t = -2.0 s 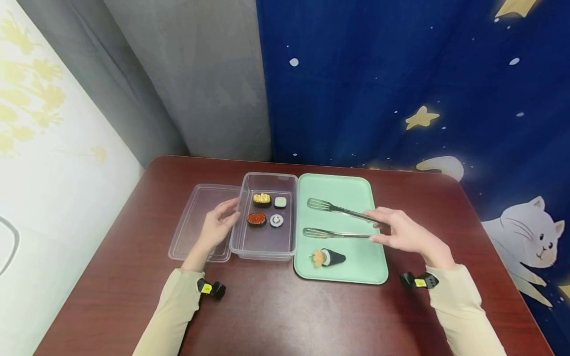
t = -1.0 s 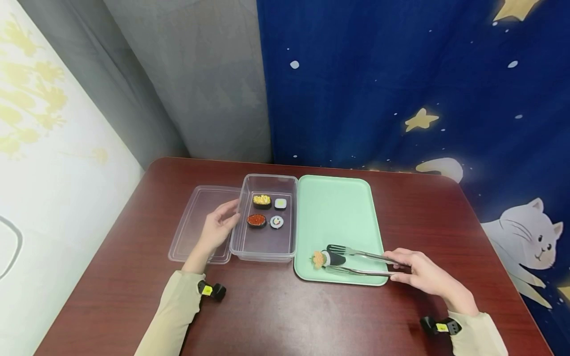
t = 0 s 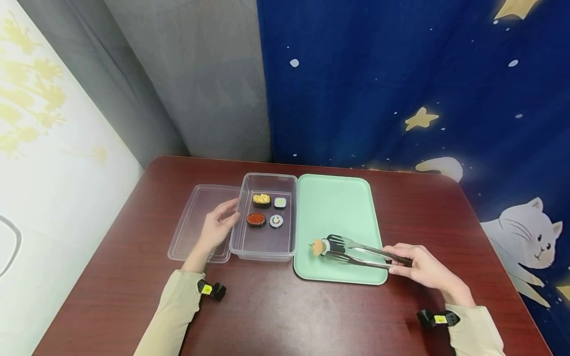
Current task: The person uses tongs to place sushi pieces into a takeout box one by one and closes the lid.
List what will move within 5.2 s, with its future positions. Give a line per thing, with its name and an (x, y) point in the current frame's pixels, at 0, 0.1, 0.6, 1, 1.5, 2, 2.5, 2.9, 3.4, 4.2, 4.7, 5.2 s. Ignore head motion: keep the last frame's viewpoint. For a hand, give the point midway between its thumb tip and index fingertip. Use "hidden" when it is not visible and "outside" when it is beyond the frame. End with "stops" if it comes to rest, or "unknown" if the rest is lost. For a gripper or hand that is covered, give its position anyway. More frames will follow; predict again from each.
metal tongs: (367, 255) (367, 250) (360, 227) (340, 215) (313, 216) (299, 222) (294, 223) (295, 221) (294, 219) (289, 224) (294, 221) (320, 205)
cone-shaped sushi hand roll: (327, 246) (328, 240) (320, 218) (298, 208) (270, 217) (261, 229) (267, 241) (266, 239) (266, 240) stops
right hand: (382, 262) (382, 258) (377, 234) (356, 220) (325, 219) (312, 224) (309, 223) (309, 220) (308, 218) (305, 226) (307, 220) (334, 209)

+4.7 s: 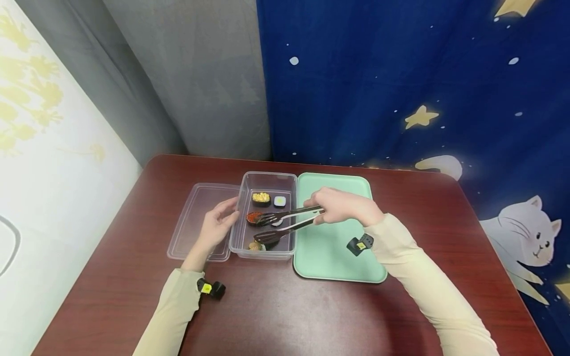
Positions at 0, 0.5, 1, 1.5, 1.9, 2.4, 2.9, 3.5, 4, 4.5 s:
metal tongs: (294, 220) (321, 204) (362, 195) (399, 210) (407, 218) (405, 224) stops
left hand: (233, 206) (232, 207) (233, 207) (233, 207) (232, 207) (233, 208) (233, 208) (221, 205) (187, 211) (170, 222)
right hand: (307, 219) (334, 208) (369, 209) (397, 221) (408, 229) (403, 231) (400, 230) (387, 210) (322, 195) (235, 211)

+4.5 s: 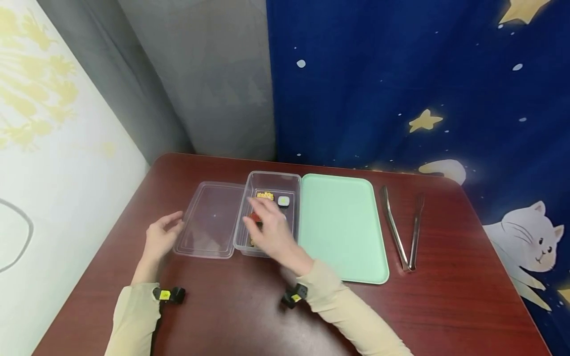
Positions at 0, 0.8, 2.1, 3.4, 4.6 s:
clear plastic lid: (211, 219) (211, 220) (172, 205) (178, 204) (270, 192)
left hand: (176, 218) (171, 223) (130, 219) (138, 200) (233, 184)
right hand: (241, 208) (199, 224) (200, 211) (211, 185) (299, 188)

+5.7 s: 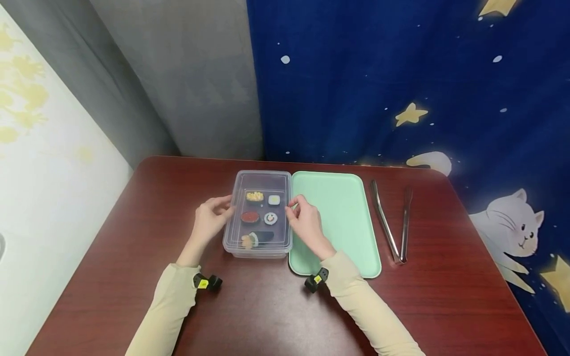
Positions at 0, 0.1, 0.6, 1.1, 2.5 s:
left hand: (226, 202) (228, 203) (232, 173) (236, 175) (220, 244)
right hand: (283, 207) (284, 208) (288, 178) (283, 176) (285, 244)

